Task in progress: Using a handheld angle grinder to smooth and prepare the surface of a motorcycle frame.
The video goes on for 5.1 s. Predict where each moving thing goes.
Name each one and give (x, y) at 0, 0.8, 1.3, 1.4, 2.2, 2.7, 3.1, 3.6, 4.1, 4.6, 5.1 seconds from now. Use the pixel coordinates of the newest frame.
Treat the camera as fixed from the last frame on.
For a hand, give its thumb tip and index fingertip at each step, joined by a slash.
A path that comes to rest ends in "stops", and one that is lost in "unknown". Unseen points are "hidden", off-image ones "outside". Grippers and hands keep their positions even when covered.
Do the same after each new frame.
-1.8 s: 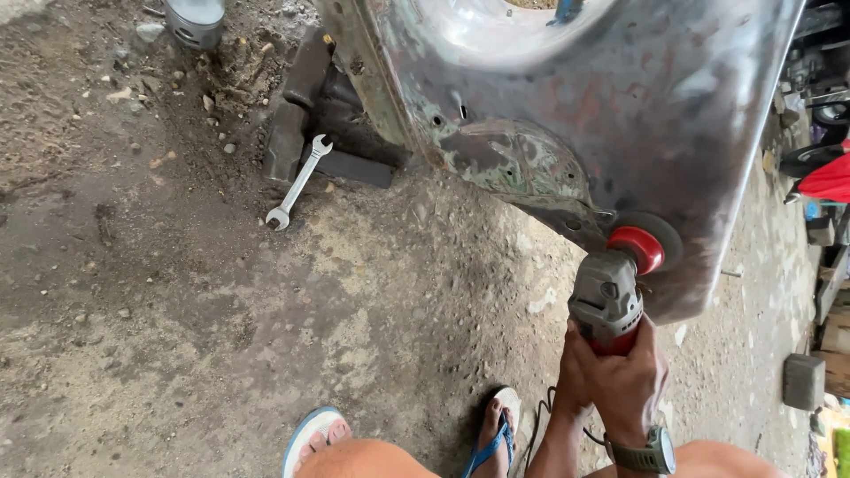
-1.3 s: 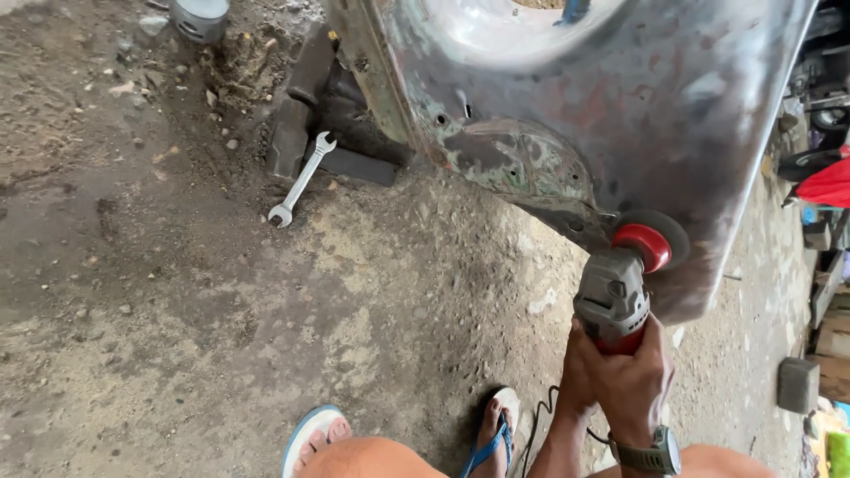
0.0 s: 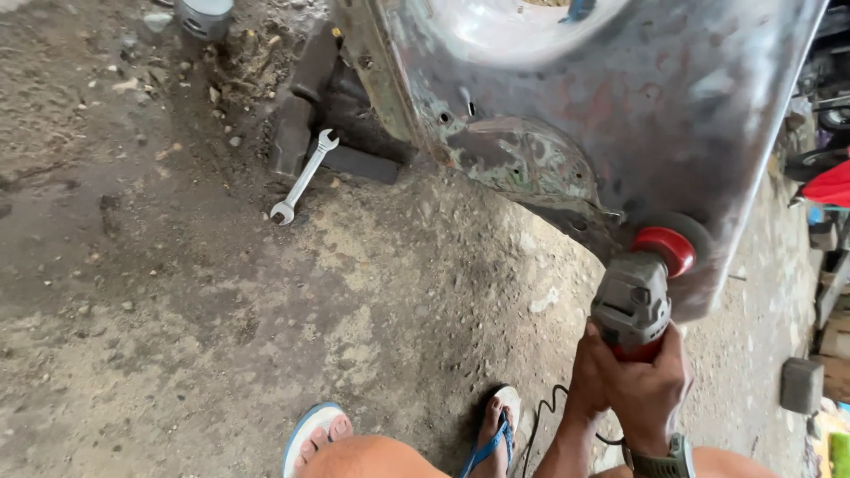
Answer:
red and grey angle grinder: (634, 316) (618, 304) (553, 317) (546, 325) (554, 316) (555, 313) (602, 324) (616, 312) (661, 244) (740, 156) (816, 40)
left hand: (594, 328)/(632, 311) (581, 390)/(615, 372) (480, 360)/(515, 344) (475, 365)/(510, 348) (411, 411)/(448, 383) (389, 418)/(427, 386) unknown
right hand: (589, 336)/(646, 319) (579, 334)/(632, 298) (550, 367)/(587, 322) (550, 371)/(586, 321) (604, 376)/(593, 318) (588, 384)/(611, 308) (590, 362)/(607, 313) (631, 359)/(639, 303) (689, 295)/(675, 265) (735, 143)/(720, 161) (801, 43)/(802, 67)

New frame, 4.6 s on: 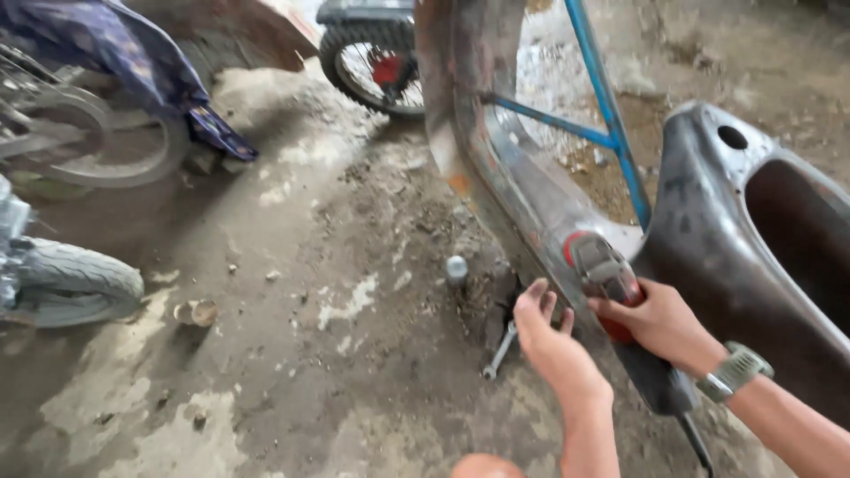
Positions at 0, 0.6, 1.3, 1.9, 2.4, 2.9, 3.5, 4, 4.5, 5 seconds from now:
red and grey angle grinder: (620, 308) (566, 250) (486, 321) (517, 387) (527, 396) (557, 399) (607, 446) (625, 444) (646, 452) (663, 465)
left hand: (529, 300)/(550, 276) (158, 22)/outside (437, 335)/(413, 341) (500, 455)/(485, 464) (484, 443)/(451, 403) (557, 379)/(539, 342) (580, 460)/(523, 406) outside outside/(608, 454) outside/(601, 454)
right hand: (595, 302)/(611, 314) (548, 256)/(574, 261) (461, 324)/(485, 326) (507, 379)/(506, 379) (518, 393)/(518, 385) (540, 401)/(551, 389) (603, 425)/(585, 438) (626, 436)/(604, 446) (667, 475)/(647, 442) outside/(663, 450)

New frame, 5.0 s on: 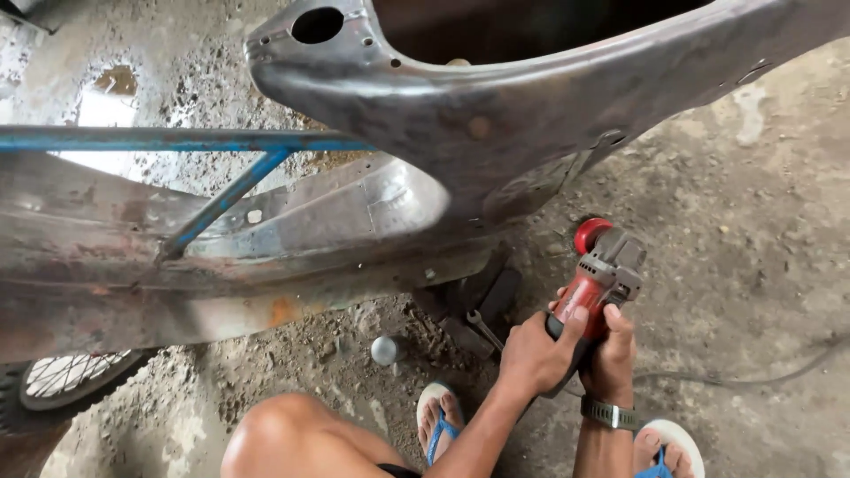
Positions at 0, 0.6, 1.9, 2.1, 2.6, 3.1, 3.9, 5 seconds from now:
red and grey angle grinder: (586, 297) (589, 299) (561, 284) stops
left hand: (583, 319)/(555, 336) (592, 333)/(549, 341) (554, 321)/(532, 325) (547, 319)/(532, 325) (542, 314)/(532, 336) (547, 316)/(531, 339) (546, 315)/(531, 338) (544, 313)/(529, 332)
right hand: (614, 311)/(578, 284) (623, 314)/(586, 287) (552, 299)/(547, 282) (550, 298)/(546, 281) (549, 287)/(545, 283) stops

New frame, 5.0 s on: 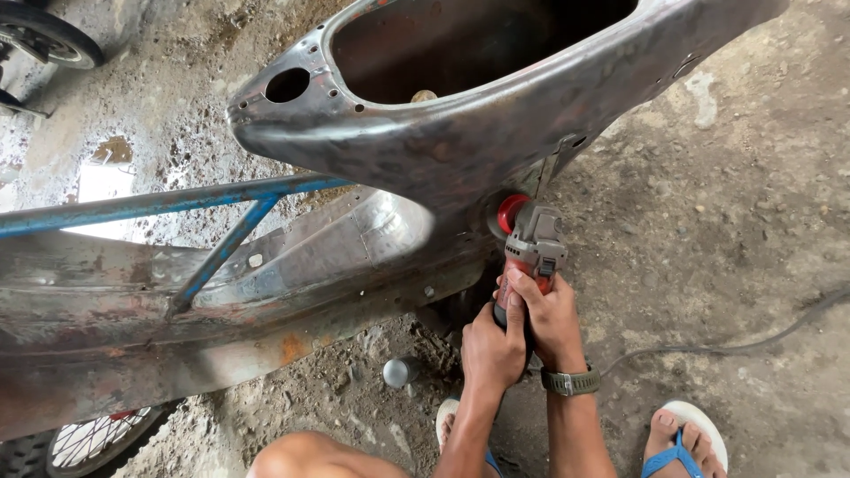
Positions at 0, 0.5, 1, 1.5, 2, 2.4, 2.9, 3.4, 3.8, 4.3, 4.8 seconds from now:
right hand: (514, 278)/(512, 270) (515, 276)/(514, 270) (505, 266)/(509, 271) (506, 267)/(510, 271) (504, 269)/(509, 271) (512, 268)/(515, 271) (527, 270)/(526, 272) (514, 266)/(519, 269) (494, 264)/(506, 266) stops

